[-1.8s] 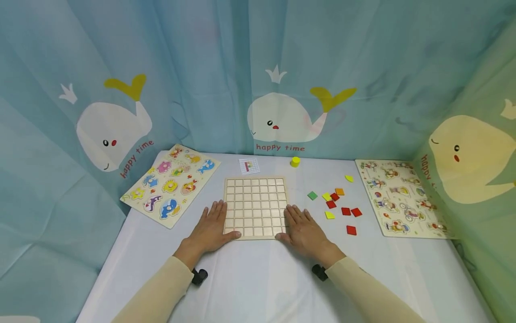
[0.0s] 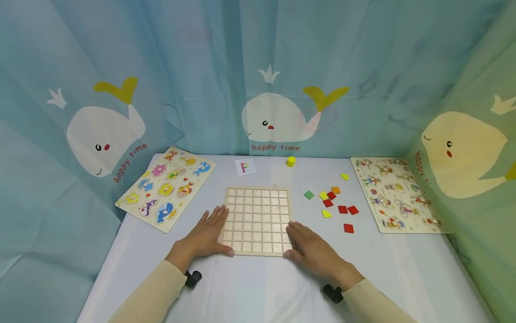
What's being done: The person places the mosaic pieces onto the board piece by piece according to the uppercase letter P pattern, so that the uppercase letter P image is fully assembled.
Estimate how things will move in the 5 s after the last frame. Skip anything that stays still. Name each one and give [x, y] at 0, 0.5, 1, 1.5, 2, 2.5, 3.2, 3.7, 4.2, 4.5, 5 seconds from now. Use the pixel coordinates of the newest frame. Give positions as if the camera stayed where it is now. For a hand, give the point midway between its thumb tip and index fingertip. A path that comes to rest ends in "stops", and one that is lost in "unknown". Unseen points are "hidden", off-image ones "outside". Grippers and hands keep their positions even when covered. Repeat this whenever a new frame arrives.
yellow mosaic tile: [327, 214] [327, 214] [322, 214] [321, 214] [321, 214] [320, 208] [308, 200] [290, 194] [275, 196] [271, 197] [268, 198]
right hand: [297, 239] [336, 209] [334, 214] [331, 214] [331, 215] [330, 208] [319, 199] [301, 194] [286, 195] [282, 196] [279, 198]

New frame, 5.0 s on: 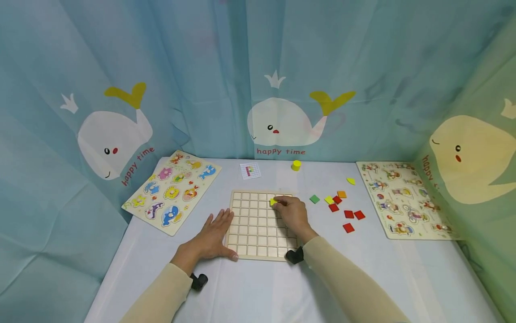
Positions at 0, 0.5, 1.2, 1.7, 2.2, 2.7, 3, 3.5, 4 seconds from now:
right hand: [284, 201] [282, 205] [283, 204] [290, 200] [319, 193] [351, 190] [353, 192] [353, 195] [353, 196]

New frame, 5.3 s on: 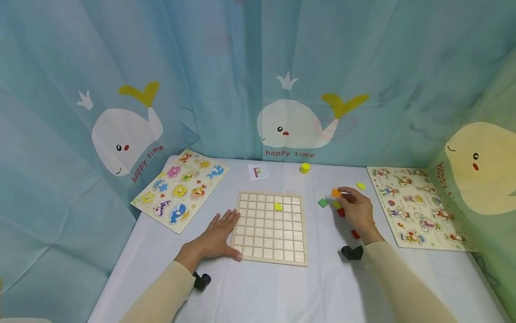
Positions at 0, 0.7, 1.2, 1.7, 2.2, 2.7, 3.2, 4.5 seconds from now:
orange square tile: [336, 193] [312, 194] [295, 196] [279, 199] [272, 202] [271, 205] stops
right hand: [348, 194] [324, 195] [307, 197] [291, 200] [283, 202] [282, 206] [281, 207] [308, 198]

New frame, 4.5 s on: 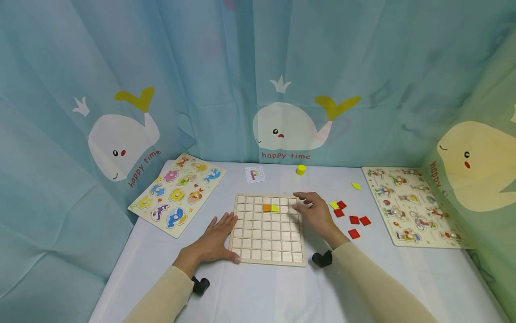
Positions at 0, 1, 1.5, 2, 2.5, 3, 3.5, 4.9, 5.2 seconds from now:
red square tile: [354, 233] [354, 233] [354, 234] [353, 233] [353, 233] [354, 229] [345, 224] [274, 201] [265, 200]
right hand: [305, 199] [360, 229] [363, 236] [366, 236] [366, 236] [367, 231] [357, 225] [285, 200] [276, 199]

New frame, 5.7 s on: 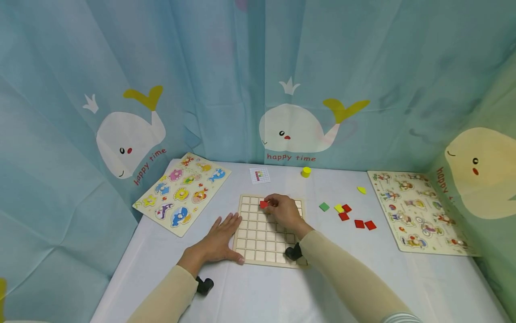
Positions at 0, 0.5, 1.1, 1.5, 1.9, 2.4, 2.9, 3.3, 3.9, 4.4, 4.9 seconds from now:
red square tile: [370, 225] [370, 225] [370, 225] [370, 225] [370, 225] [370, 225] [370, 225] [370, 225] [370, 224] [355, 227] [355, 226]
red square tile: [360, 224] [360, 224] [360, 224] [360, 224] [360, 224] [360, 224] [360, 224] [360, 224] [360, 224] [346, 226] [346, 226]
right hand: [274, 205] [273, 207] [273, 209] [273, 209] [273, 209] [278, 202] [292, 195] [329, 201] [379, 218] [369, 223] [367, 227]

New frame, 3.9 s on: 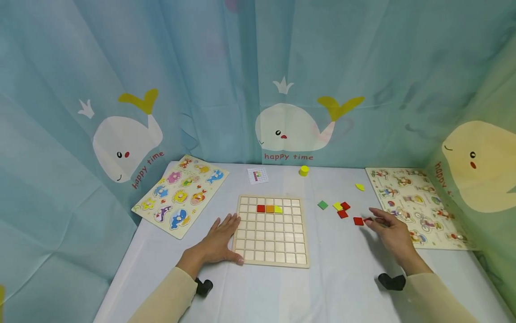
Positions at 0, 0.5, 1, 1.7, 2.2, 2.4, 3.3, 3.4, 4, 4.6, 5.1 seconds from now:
red square tile: [368, 221] [353, 224] [354, 224] [355, 220] [358, 218] [357, 217] [334, 211] [329, 209] [300, 205] [268, 211] [261, 216]
red square tile: [358, 221] [344, 223] stops
right hand: [377, 214] [368, 220] [366, 224] [367, 222] [370, 220] [369, 219] [346, 210] [341, 209] [311, 205] [279, 212] [272, 216]

